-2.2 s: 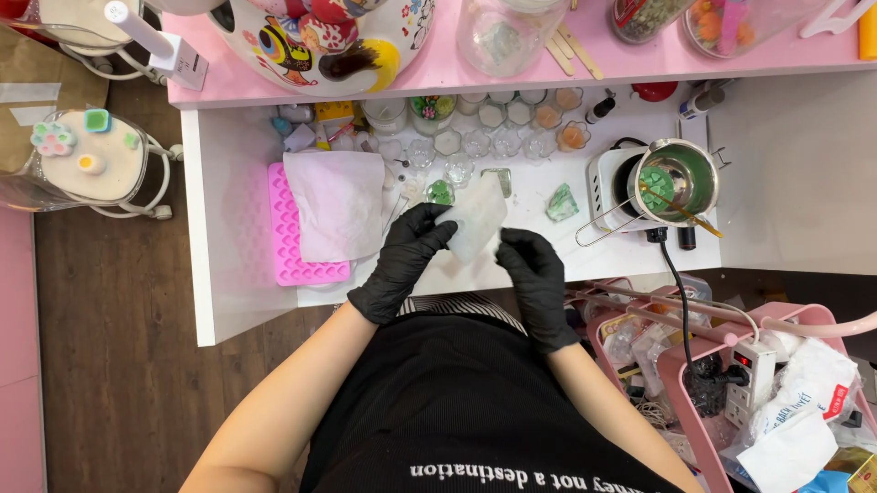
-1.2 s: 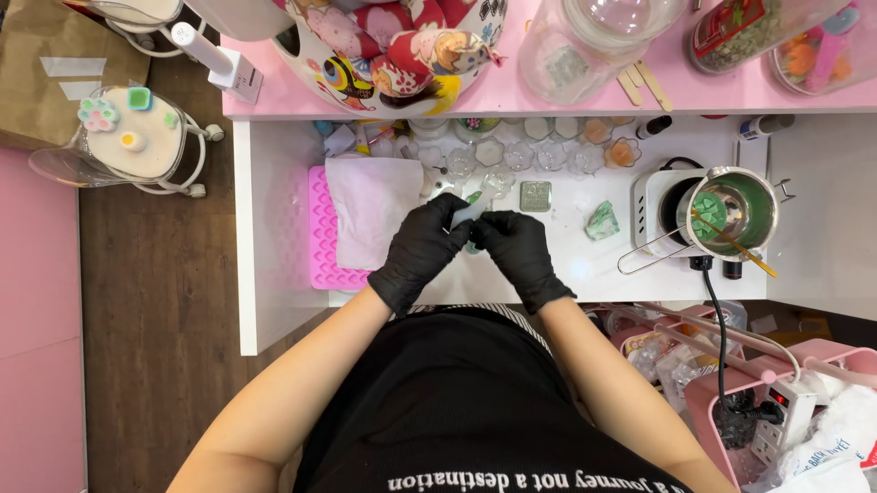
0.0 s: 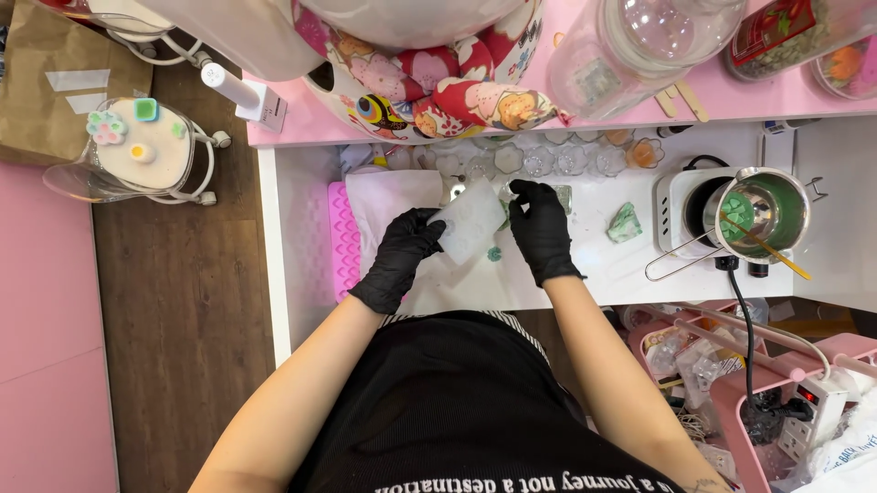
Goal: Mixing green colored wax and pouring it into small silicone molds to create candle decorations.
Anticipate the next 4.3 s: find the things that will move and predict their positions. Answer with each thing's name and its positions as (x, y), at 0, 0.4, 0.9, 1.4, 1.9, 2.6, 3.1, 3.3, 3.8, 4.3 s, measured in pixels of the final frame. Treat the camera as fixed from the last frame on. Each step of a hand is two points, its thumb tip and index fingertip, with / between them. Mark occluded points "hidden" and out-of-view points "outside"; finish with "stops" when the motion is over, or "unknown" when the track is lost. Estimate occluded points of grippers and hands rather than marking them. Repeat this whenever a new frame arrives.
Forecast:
translucent white silicone mold: (469, 222) (466, 226) (440, 214) (406, 212) (419, 195) (440, 211) (455, 218) (479, 226) (496, 235) (497, 234)
metal tweezers: hidden hidden hidden (597, 222) (597, 222) (510, 240) (549, 244) (544, 246) (540, 241) (547, 237)
left hand: (443, 225)/(444, 216) (452, 225)/(454, 214) (402, 213)/(409, 205) (365, 220)/(369, 219) (385, 203)/(392, 193) (409, 216)/(414, 205) (432, 225)/(434, 209) (453, 242)/(457, 222) (479, 252)/(484, 240) (484, 249)/(489, 239)
right hand: (510, 210)/(510, 188) (483, 228)/(479, 211) (697, 281)/(693, 283) (707, 253)/(717, 234) (683, 273)/(679, 278) (479, 245)/(471, 232) (519, 260)/(520, 238) (534, 255)/(532, 240) (523, 247)/(521, 236) (521, 251)/(519, 236)

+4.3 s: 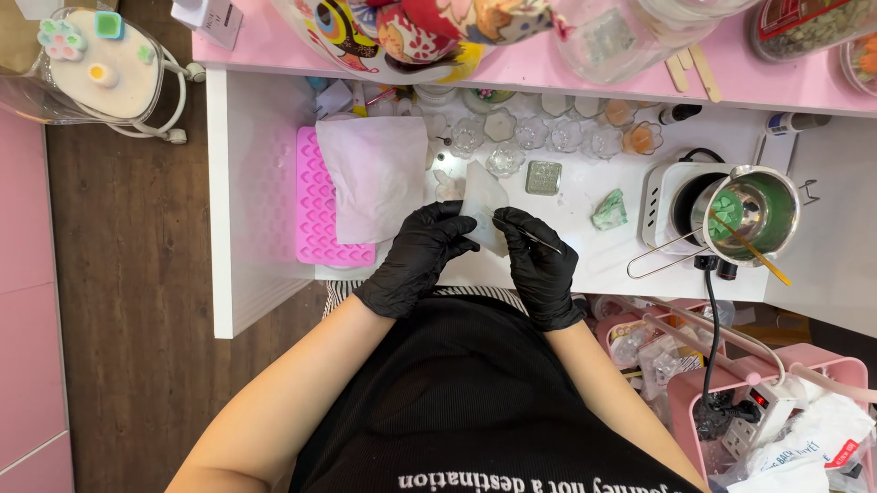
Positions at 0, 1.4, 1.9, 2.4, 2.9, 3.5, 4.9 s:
translucent white silicone mold: (484, 207) (484, 227) (485, 210) (485, 211) (485, 210) stops
metal tweezers: (532, 237) (528, 215) (538, 217) (540, 214) (539, 202) (538, 197) (529, 211)
left hand: (467, 222)/(474, 211) (465, 218)/(470, 212) (462, 217)/(469, 210) (460, 216)/(466, 208) (463, 225)/(461, 209) (460, 224)/(458, 209) (444, 225)/(450, 208)
right hand: (507, 229)/(507, 213) (503, 222)/(504, 203) (512, 221)/(509, 207) (511, 220)/(510, 205) (516, 211)/(511, 199) (517, 202)/(506, 195) (513, 217)/(512, 205)

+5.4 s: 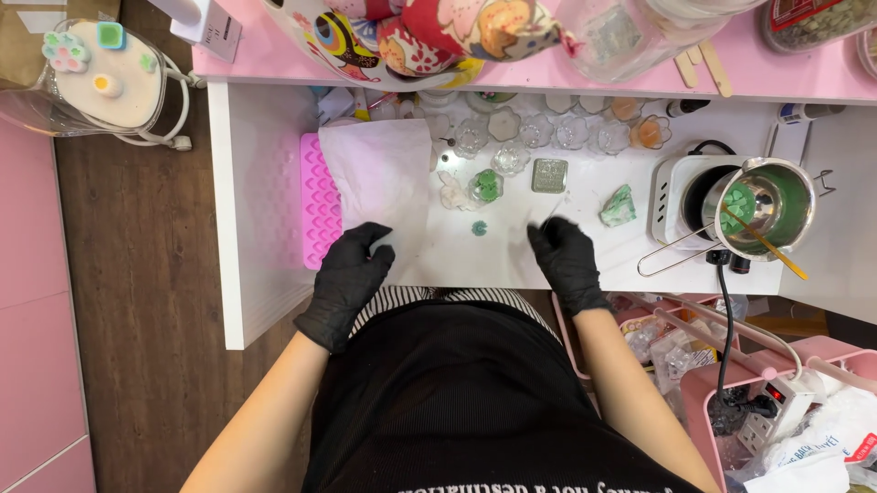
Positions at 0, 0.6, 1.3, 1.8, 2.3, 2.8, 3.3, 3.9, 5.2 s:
translucent white silicone mold: (404, 253) (428, 250) (400, 240) stops
metal tweezers: (547, 219) (612, 231) stops
steel melting pot with wire handle: (765, 205) (765, 205) (765, 205) (765, 205) (798, 177) (734, 192) (728, 174) (753, 210) (781, 226)
gold stirring spoon: (765, 242) (765, 242) (765, 242) (765, 242) (765, 242) (765, 242) (765, 242) (834, 249) outside
small teal wax leaf: (480, 227) (480, 227) (480, 206) (450, 153) stops
left hand: (393, 249)/(389, 227) (423, 247)/(427, 233) (405, 239)/(403, 210) (373, 226)/(363, 185) (339, 230)/(309, 195) (488, 235)/(495, 198) (457, 277)/(464, 248) (688, 271)/(695, 217) (730, 273)/(740, 226)
right hand: (530, 228)/(542, 235) (500, 247)/(504, 232) (498, 214)/(506, 203) (518, 233)/(508, 227) (685, 247)/(665, 253) (629, 243)/(621, 238) (723, 233)/(726, 228) (814, 251)/(797, 237) (873, 235)/(861, 223)

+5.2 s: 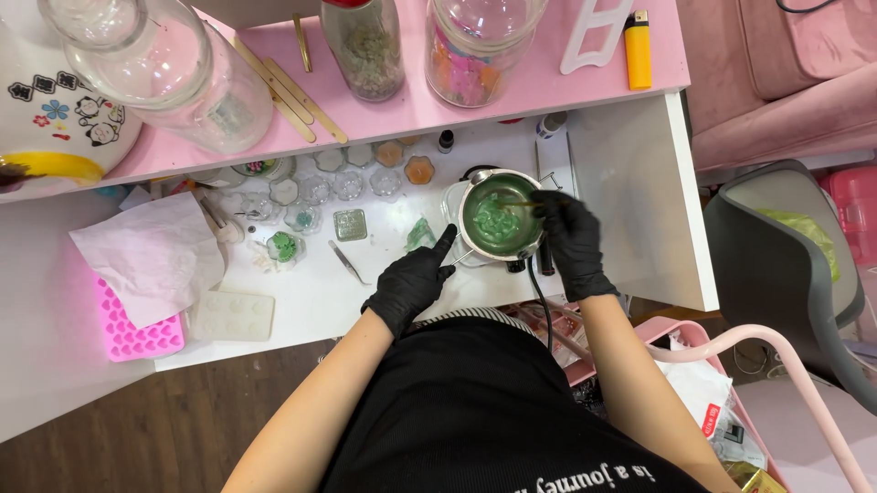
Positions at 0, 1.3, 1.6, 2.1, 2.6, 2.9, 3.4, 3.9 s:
gold stirring spoon: (526, 205) (535, 214) (536, 221) (531, 214) (546, 214) (535, 218) (526, 198) (519, 214)
left hand: (452, 273)/(452, 227) (452, 272)/(451, 226) (452, 272)/(452, 226) (448, 274)/(441, 228) (439, 277)/(430, 245) (437, 275)/(428, 237) stops

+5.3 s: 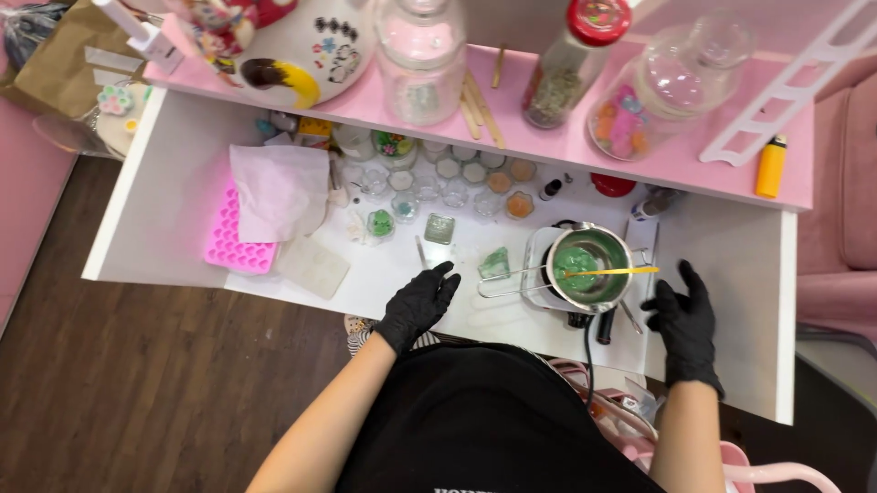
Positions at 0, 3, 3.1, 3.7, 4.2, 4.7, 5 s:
gold stirring spoon: (611, 271) (611, 271) (611, 271) (611, 271) (611, 271) (568, 265) (564, 262)
small yellow wax flower: hidden hidden (400, 174) (374, 278) stops
left hand: (455, 281)/(449, 264) (236, 309)/(244, 280) (239, 303)/(248, 273) (243, 307)/(259, 278) (270, 306)/(285, 280) (370, 318)/(383, 289) (417, 317)/(422, 286)
right hand: (658, 287)/(677, 263) (387, 157)/(402, 139) (377, 180)/(391, 163) (365, 298)/(386, 256) (484, 335)/(488, 324) (608, 256)/(625, 253) (605, 257)/(606, 261)

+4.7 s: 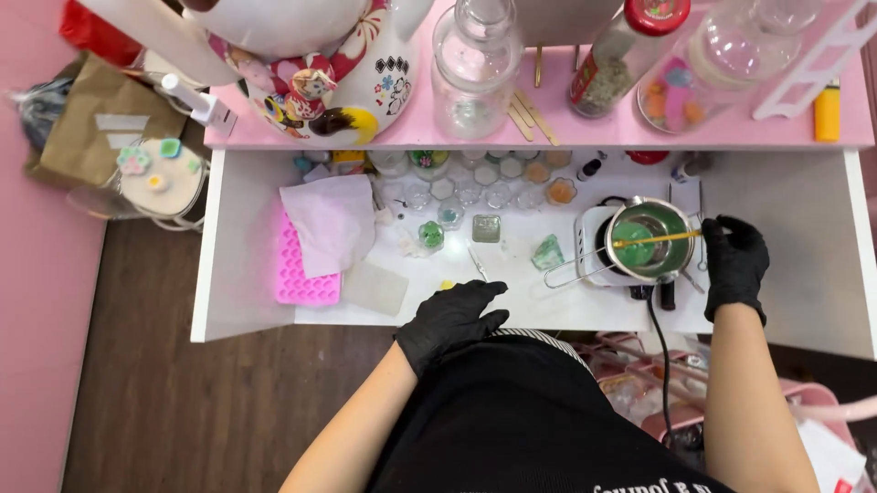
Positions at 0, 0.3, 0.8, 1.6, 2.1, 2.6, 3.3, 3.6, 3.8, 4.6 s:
steel melting pot with wire handle: (650, 240) (650, 240) (692, 243) (683, 237) (685, 231) stops
gold stirring spoon: (660, 238) (677, 236) (725, 242) (753, 224) (749, 227) (775, 212) (768, 212) (764, 211) (777, 209) (766, 217)
left hand: (503, 316)/(501, 285) (541, 310)/(536, 277) (608, 287)/(605, 241) (600, 277)/(612, 240) (605, 277)/(612, 241) (605, 280)/(609, 242) (609, 280)/(611, 242) stops
right hand: (707, 224)/(724, 218) (707, 225)/(706, 229) (717, 238)/(717, 230) (725, 242)/(718, 233) (726, 240)/(711, 234) (741, 229)/(723, 226) (734, 232)/(722, 225) (736, 229)/(721, 225) (744, 226)/(727, 224) (735, 240)/(718, 232)

